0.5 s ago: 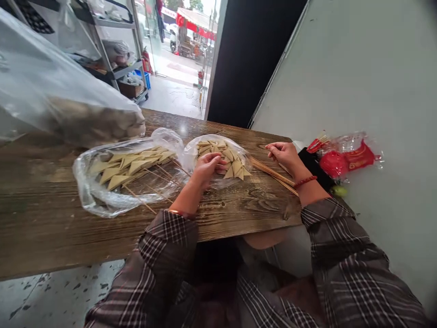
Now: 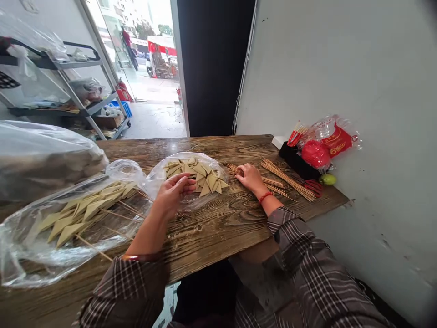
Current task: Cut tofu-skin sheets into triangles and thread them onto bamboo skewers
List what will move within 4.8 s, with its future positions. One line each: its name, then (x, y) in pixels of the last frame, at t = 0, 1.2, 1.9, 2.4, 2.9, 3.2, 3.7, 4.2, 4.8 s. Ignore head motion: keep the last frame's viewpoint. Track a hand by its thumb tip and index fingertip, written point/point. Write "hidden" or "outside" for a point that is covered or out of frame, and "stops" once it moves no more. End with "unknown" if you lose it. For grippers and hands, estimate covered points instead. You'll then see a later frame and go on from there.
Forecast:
single bare bamboo skewer: hidden (247, 168) (226, 177) (223, 173) (221, 172) (220, 169) (219, 167) (201, 182) (192, 190)
tofu-skin triangle: hidden hidden hidden hidden hidden (196, 168) (191, 172) (181, 184) (181, 181)
left hand: (192, 177)/(192, 175) (187, 176)/(187, 175) (184, 179)/(185, 176) (190, 181)/(191, 178) (193, 177)/(194, 175) (203, 170)/(197, 170) (199, 175)/(189, 175) (184, 179)/(183, 176) (180, 177)/(184, 174)
right hand: (237, 175)/(238, 171) (245, 164)/(241, 162) (219, 164)/(219, 165) (218, 172)/(217, 174) (221, 164)/(218, 169) (221, 163)/(218, 167) (217, 165)/(213, 168) (205, 185)/(198, 187) (199, 198)/(189, 191)

